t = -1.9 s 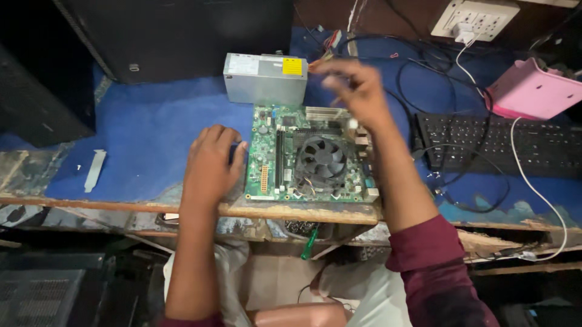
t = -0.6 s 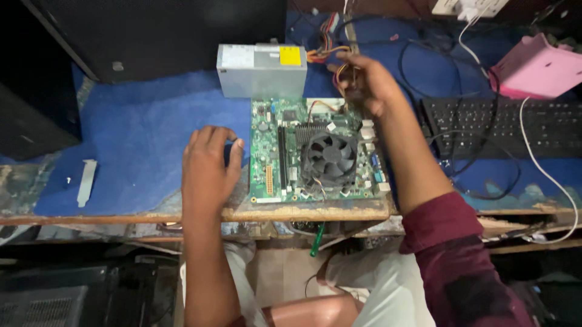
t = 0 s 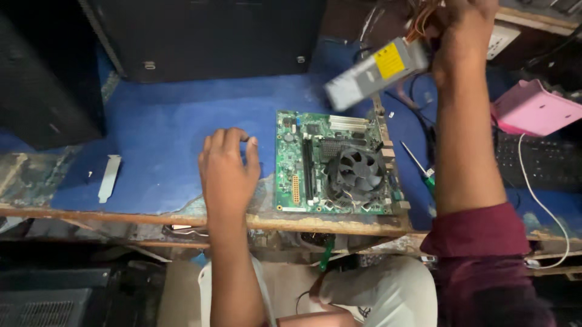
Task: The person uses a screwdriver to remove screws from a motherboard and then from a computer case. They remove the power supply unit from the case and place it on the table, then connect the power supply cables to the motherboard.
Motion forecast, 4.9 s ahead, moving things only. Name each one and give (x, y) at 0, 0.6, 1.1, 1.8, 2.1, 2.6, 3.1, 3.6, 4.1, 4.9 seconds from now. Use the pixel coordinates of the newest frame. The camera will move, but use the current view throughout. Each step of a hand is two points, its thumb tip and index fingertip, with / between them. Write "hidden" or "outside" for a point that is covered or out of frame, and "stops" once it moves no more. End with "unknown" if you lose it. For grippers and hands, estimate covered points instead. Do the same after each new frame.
grey metal power supply unit: (375, 74) (338, 100) (322, 98) (336, 81) stops
multicoloured power cable bundle with connector: (424, 18) (303, 51) (304, 52) (291, 60) (297, 59) (293, 61) (294, 48) (303, 63) (310, 58) (277, 72)
left hand: (253, 140)/(244, 140) (251, 141)/(243, 138) (252, 142)/(245, 139) (252, 144)/(248, 141) (255, 145)/(250, 140) (255, 148)/(250, 144) (259, 146)/(254, 142) (261, 148)/(254, 144) stops
right hand: outside (292, 55)/(285, 48) (334, 119)/(322, 67) (325, 54)/(325, 46) (338, 51)/(334, 46) (315, 61)/(318, 55) (327, 47)/(319, 39) (334, 71)/(334, 51) (353, 57)/(352, 49) (293, 65)/(288, 58)

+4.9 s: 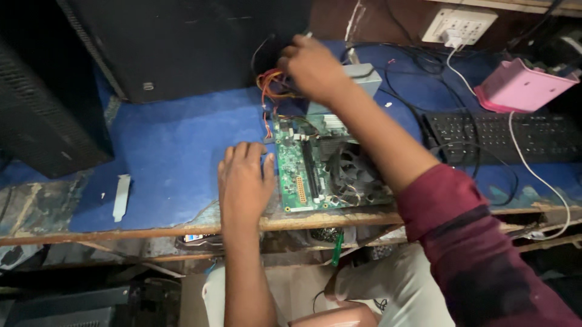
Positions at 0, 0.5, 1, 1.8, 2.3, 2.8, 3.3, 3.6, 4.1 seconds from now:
multicoloured power cable bundle with connector: (275, 82) (284, 64) (296, 63) (277, 77) (278, 76) (272, 99) (284, 122) (286, 123) (289, 132)
left hand: (271, 157)/(263, 153) (269, 160)/(263, 156) (270, 160)/(262, 157) (278, 166)/(267, 153) (286, 177)/(278, 154) (284, 180)/(277, 162) stops
right hand: (289, 73)/(284, 67) (310, 52)/(310, 49) (328, 56)/(325, 45) (286, 56)/(288, 45) (273, 93)/(293, 76) (279, 113)/(266, 117) (301, 180)/(291, 168) (304, 184)/(297, 172) (309, 188)/(300, 181)

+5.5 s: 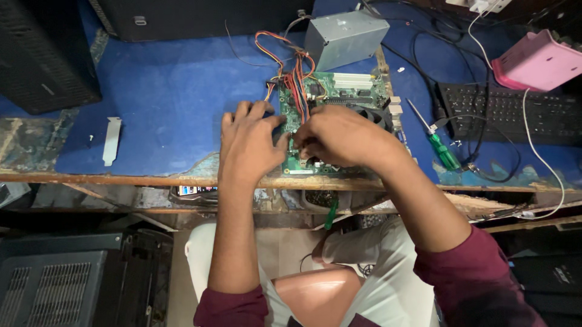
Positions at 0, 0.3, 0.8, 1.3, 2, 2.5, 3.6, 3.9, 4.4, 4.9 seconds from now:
left hand: (286, 138)/(283, 119) (286, 138)/(283, 119) (286, 138)/(282, 119) (285, 138)/(281, 121) (285, 139)/(281, 120) (285, 138)/(281, 120) (294, 147)/(302, 118) (291, 154)/(299, 131) (308, 173)/(298, 132) (277, 180)/(295, 134)
right hand: (309, 152)/(301, 146) (310, 154)/(303, 148) (314, 148)/(301, 137) (314, 152)/(300, 129) (307, 158)/(300, 141) (307, 159)/(299, 140) (364, 59)/(383, 63) (373, 60)/(388, 66) (368, 66)/(381, 70) (364, 71)/(377, 74)

